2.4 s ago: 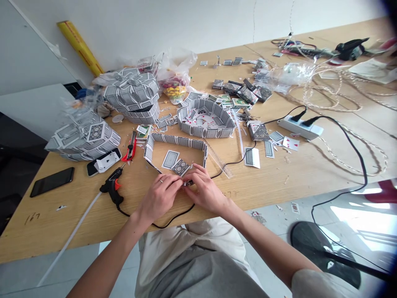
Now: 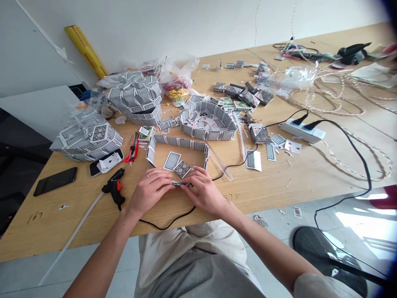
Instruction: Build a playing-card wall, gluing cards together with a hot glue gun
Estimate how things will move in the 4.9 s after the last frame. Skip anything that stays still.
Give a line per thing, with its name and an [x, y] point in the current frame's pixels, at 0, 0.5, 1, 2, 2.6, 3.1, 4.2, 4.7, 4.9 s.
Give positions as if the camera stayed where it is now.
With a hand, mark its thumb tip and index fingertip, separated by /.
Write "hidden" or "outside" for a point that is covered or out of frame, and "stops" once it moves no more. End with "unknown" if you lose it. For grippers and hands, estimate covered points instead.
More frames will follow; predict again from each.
clear plastic ruler: [220, 163] [220, 163] [220, 163] [220, 163] [220, 163] [219, 161] [131, 194] [155, 179] [158, 177]
left hand: [173, 185]/[174, 183] [173, 183]/[176, 184] [172, 180]/[174, 185] [174, 182]/[173, 181] [166, 187]/[164, 187] [166, 202]/[170, 204] [140, 184]/[148, 195] [168, 183]/[168, 185] [169, 183]/[168, 185]
right hand: [182, 186]/[182, 186] [180, 186]/[180, 186] [179, 185]/[178, 187] [178, 185]/[177, 187] [192, 177]/[191, 173] [223, 162]/[222, 160] [170, 186]/[176, 177] [190, 186]/[183, 183] [192, 184]/[184, 184]

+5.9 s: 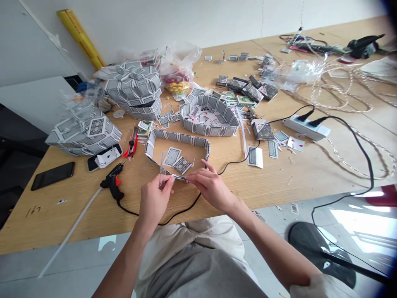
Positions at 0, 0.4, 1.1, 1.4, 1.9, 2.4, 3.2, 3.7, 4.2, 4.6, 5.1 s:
clear plastic ruler: [163, 171] [164, 169] [169, 167] [167, 175] hidden hidden hidden [181, 181] stops
left hand: [174, 178]/[173, 180] [174, 177]/[173, 180] [173, 177]/[171, 182] [172, 178]/[172, 174] [179, 187]/[181, 187] [180, 186]/[183, 186] [176, 187]/[182, 184] [178, 186]/[181, 187] [176, 187]/[175, 191] stops
right hand: [193, 179]/[185, 182] [194, 179]/[184, 182] [191, 183]/[177, 178] [194, 184]/[177, 181] [191, 186]/[183, 183] [184, 187]/[181, 184] [186, 188]/[182, 185] [182, 188]/[181, 184] stops

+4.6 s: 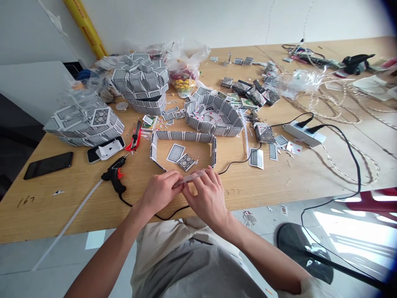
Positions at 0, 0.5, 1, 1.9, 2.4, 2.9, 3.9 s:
left hand: [181, 182]/[180, 187] [181, 182]/[180, 188] [180, 183]/[182, 186] [180, 182]/[185, 185] [179, 183]/[187, 185] [186, 181]/[185, 178] [175, 177]/[180, 176]
right hand: [186, 182]/[187, 183] [186, 182]/[187, 183] [189, 183]/[187, 183] [196, 184]/[185, 182] [197, 179]/[188, 178] [195, 180]/[193, 175] [191, 179]/[194, 180]

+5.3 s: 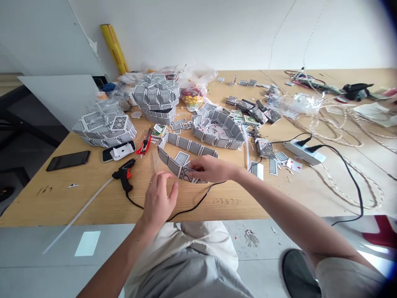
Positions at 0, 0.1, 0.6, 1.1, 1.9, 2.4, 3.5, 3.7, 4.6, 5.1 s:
clear plastic ruler: [153, 166] [154, 167] [152, 167] [153, 165] [153, 166] [153, 165] [154, 165] [152, 166] [142, 166] [162, 179]
left hand: [173, 182]/[173, 176] [180, 183]/[175, 178] [181, 182]/[171, 174] [181, 182]/[170, 176] [179, 183]/[170, 178] [180, 182]/[170, 175] [176, 180]/[169, 179] [164, 175]/[161, 177] [138, 183]/[138, 183] [149, 189]/[148, 191]
right hand: [188, 175]/[196, 178] [186, 174]/[190, 175] [168, 177]/[177, 178] [168, 175]/[177, 178] [171, 178]/[177, 178] [171, 174]/[177, 176] [173, 178]/[179, 180] [175, 180]/[181, 181] [184, 171]/[188, 175] [187, 171]/[189, 177]

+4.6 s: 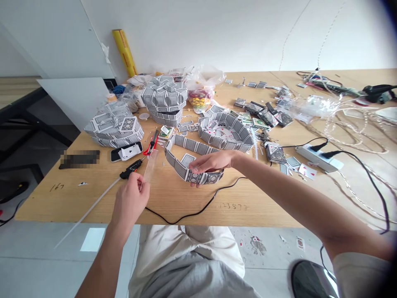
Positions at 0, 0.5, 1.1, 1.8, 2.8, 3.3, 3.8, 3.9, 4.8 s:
clear plastic ruler: [150, 167] [169, 181] [170, 181] [172, 183] [176, 185] [176, 185] [174, 182] [169, 182] [159, 166]
left hand: [146, 183]/[145, 183] [156, 190]/[155, 193] [157, 191]/[157, 193] [161, 188]/[166, 186] [177, 187]/[173, 191] [177, 187]/[174, 193] [169, 184]/[168, 191] [162, 183]/[161, 190] [187, 180]/[178, 174]
right hand: [193, 173]/[196, 178] [195, 174]/[197, 180] [196, 175]/[198, 182] [198, 178]/[201, 182] [193, 187]/[195, 191] [192, 187]/[195, 191] [195, 186]/[197, 188] [196, 185]/[198, 186] [183, 172]/[183, 177]

